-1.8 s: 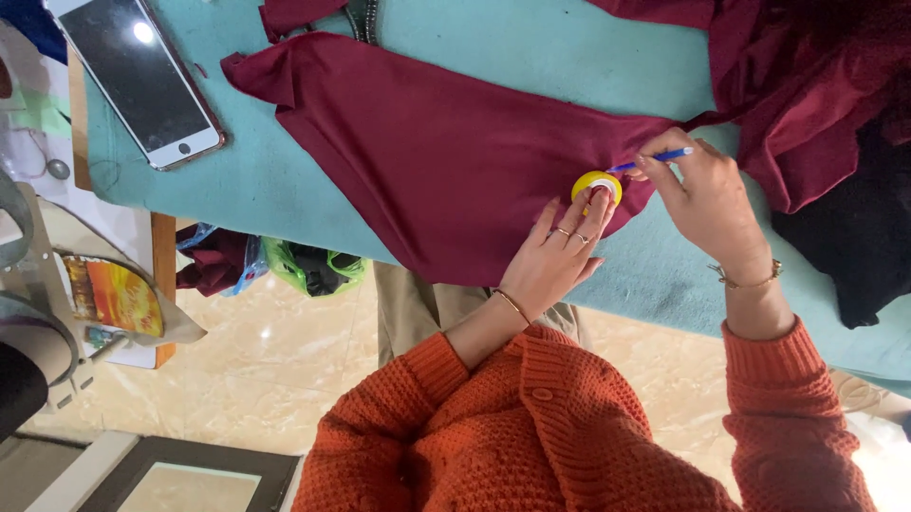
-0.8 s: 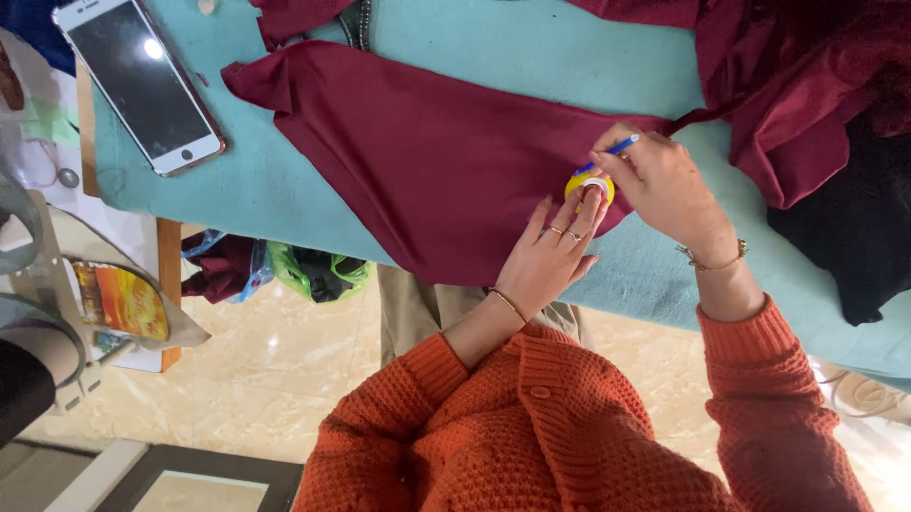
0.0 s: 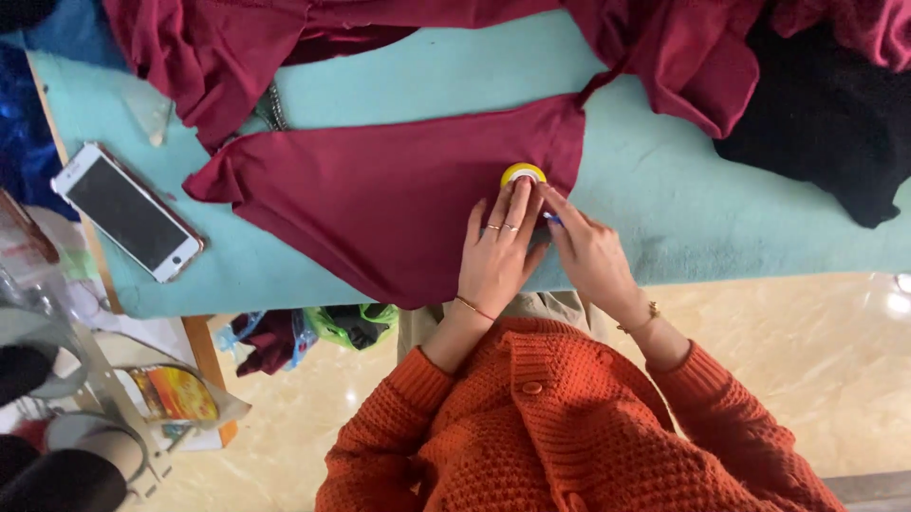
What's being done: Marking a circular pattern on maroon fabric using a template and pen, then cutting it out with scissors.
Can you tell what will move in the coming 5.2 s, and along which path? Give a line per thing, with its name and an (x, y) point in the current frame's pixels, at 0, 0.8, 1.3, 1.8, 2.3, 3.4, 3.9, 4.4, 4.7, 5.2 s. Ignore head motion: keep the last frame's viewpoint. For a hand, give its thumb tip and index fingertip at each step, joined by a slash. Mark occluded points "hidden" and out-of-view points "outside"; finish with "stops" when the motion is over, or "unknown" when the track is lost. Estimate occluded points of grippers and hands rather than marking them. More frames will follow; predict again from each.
blue pen: (552, 219) (542, 216) (568, 280) (493, 233) (502, 238) (534, 240) (476, 209) (537, 243) (509, 235) (563, 229)
left hand: (545, 239)/(540, 191) (512, 202)/(538, 180) (514, 196)/(523, 183) (515, 189)/(532, 176) (513, 192)/(527, 177) stops
right hand: (552, 225)/(536, 187) (556, 228)/(540, 198) (578, 272)/(558, 249) (485, 239)/(486, 223) (496, 241)/(493, 227) (539, 244)/(528, 233) (460, 210)/(467, 210) (539, 243)/(524, 239) (505, 234)/(499, 228) (567, 228)/(548, 225)

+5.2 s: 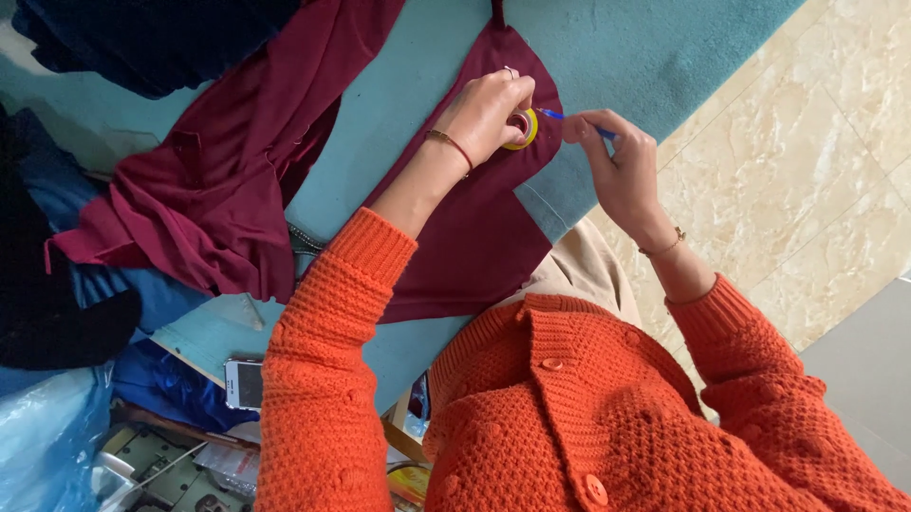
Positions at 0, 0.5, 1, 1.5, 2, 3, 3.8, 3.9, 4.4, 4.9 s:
yellow thread spool: (520, 128) (519, 127) (520, 127) (518, 129) (522, 125) (514, 115) (486, 142) (457, 166) (420, 223) (446, 217)
blue pen: (581, 124) (545, 178) (582, 90) (578, 115) (612, 134) (546, 72) (603, 78) (614, 59) (624, 112) (644, 131)
left hand: (523, 140)/(518, 113) (522, 139)/(519, 112) (520, 143)/(513, 122) (518, 147)/(519, 115) (517, 138)/(524, 108) (526, 128)/(527, 112) (499, 152)/(481, 131) (472, 173)/(446, 155) (436, 226)/(404, 215) (462, 223)/(432, 205)
right hand: (583, 119)/(566, 132) (541, 184)/(531, 179) (589, 77)/(581, 90) (577, 111)/(570, 117) (620, 127)/(606, 131) (542, 70)/(542, 76) (600, 74)/(577, 63) (568, 77)/(546, 57) (592, 87)/(583, 62) (610, 139)/(600, 117)

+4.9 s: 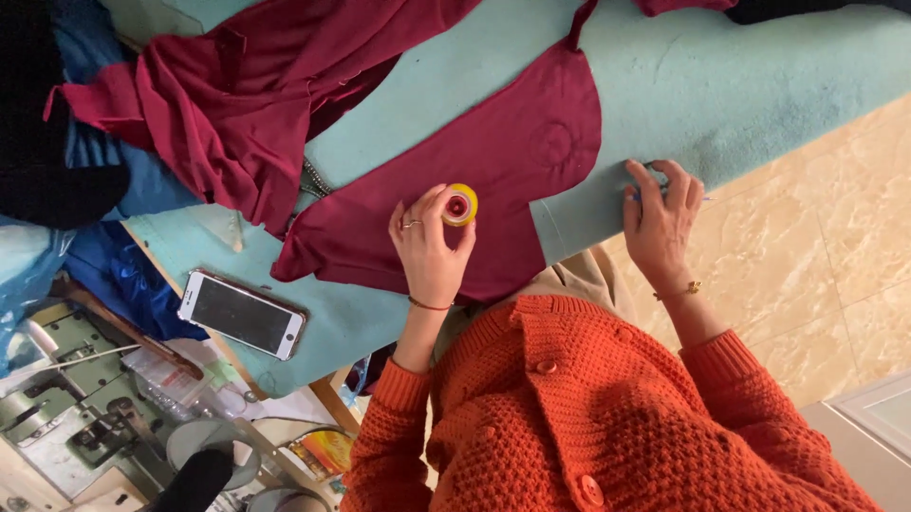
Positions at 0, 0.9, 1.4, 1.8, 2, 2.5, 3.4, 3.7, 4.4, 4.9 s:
yellow thread spool: (457, 205) (448, 212) (414, 154) (389, 121) stops
blue pen: (662, 191) (663, 198) (655, 203) (651, 206) (648, 200) (576, 223) (483, 175) (577, 174) (476, 262) (449, 283)
left hand: (469, 216)/(449, 189) (462, 224)/(436, 192) (431, 168)/(401, 134) (409, 137)/(371, 98) (423, 162)/(383, 128) (512, 243)/(519, 224) (492, 203)/(508, 198) (590, 226)/(583, 212) (469, 323)/(476, 304) (453, 328)/(455, 312)
right hand: (629, 187)/(628, 164) (635, 187)/(627, 167) (631, 193)/(622, 170) (637, 195)/(618, 176) (622, 187)/(619, 170) (526, 262)/(525, 239) (651, 173)/(657, 141) (608, 180)/(581, 179) (468, 246)/(464, 250) (439, 269)/(435, 271)

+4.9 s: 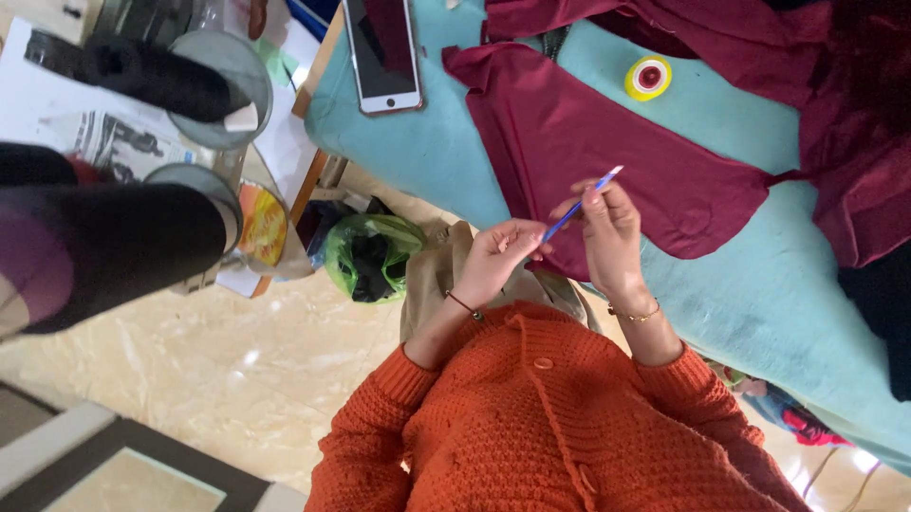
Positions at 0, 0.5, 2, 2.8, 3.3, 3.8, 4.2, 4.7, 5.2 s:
blue pen: (581, 205) (747, 159) (788, 185) (767, 214) (764, 254) (802, 314) (828, 339) (844, 323) (710, 252)
maroon fabric piece: (598, 156) (598, 156) (601, 208) (581, 201) (602, 190) stops
left hand: (538, 236)/(547, 229) (525, 165)/(525, 162) (536, 106)/(526, 113) (486, 96)/(479, 97) (644, 202)/(653, 199) (720, 241)/(717, 258) (734, 259)/(733, 267) (762, 269)/(756, 280) (684, 228)/(685, 238)
right hand: (595, 187)/(581, 187) (732, 173)/(742, 149) (758, 184)/(761, 183) (736, 217)/(747, 201) (708, 254)/(712, 241) (781, 313)/(773, 300) (802, 331)/(794, 317) (785, 315)/(788, 302) (690, 263)/(688, 255)

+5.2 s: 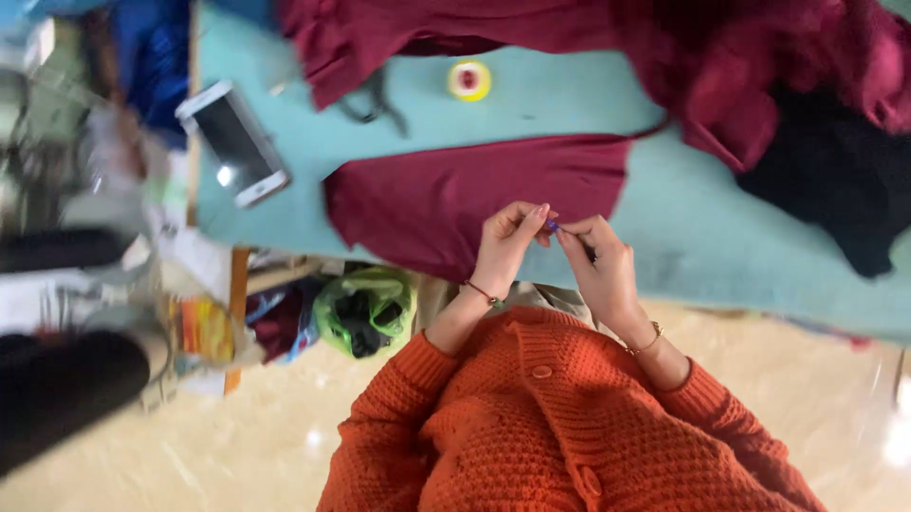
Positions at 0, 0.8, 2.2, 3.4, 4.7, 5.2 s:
blue pen: (555, 228) (257, 138) (320, 118) stops
large black scissors: (376, 91) (376, 91) (376, 91) (476, 169) (705, 298) (666, 311)
left hand: (544, 209)/(553, 217) (327, 275)/(319, 259) (653, 259)/(672, 237) (477, 259)/(492, 201) (590, 267)/(600, 245) (591, 265)/(604, 231)
right hand: (566, 237)/(562, 231) (305, 142)/(316, 143) (721, 232)/(744, 208) (727, 221)/(740, 203) (713, 326)/(670, 302) (671, 337)/(648, 298)

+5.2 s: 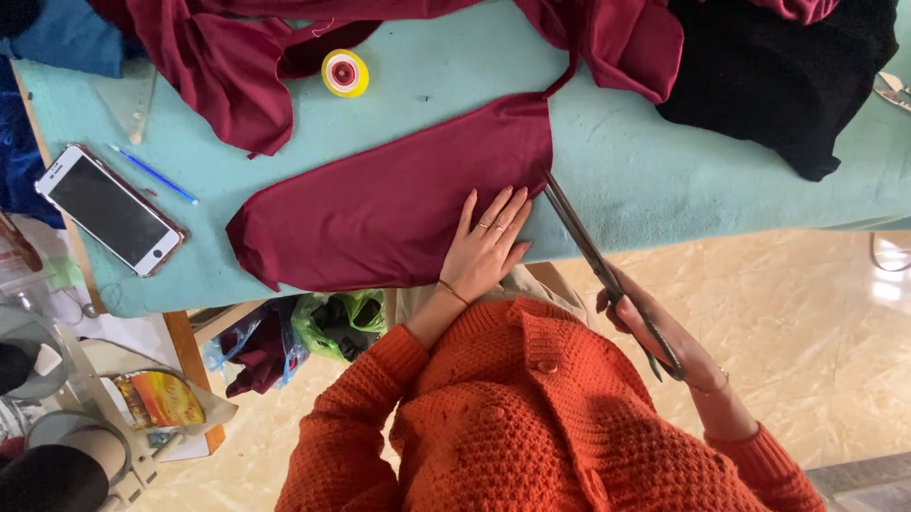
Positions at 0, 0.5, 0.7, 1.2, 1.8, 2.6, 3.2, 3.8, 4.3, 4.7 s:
large black scissors: (609, 279) (602, 254) (605, 254) (609, 234) (619, 214) (639, 155) (650, 139) (686, 230) (585, 281) (563, 289)
left hand: (531, 240)/(535, 203) (530, 238)/(543, 210) (531, 237)/(543, 208) (532, 235)/(542, 208) (532, 235)/(538, 211) (536, 238)/(537, 209) (536, 241)/(534, 212) (491, 240)/(492, 225) (450, 228)/(450, 212) (440, 228)/(445, 210)
right hand: (621, 302)/(595, 260) (614, 277)/(593, 242) (618, 269)/(592, 238) (625, 255)/(599, 224) (637, 230)/(606, 204) (665, 172)/(622, 145) (675, 154)/(630, 132) (727, 253)/(678, 235) (596, 313)/(577, 269) (561, 320)/(555, 271)

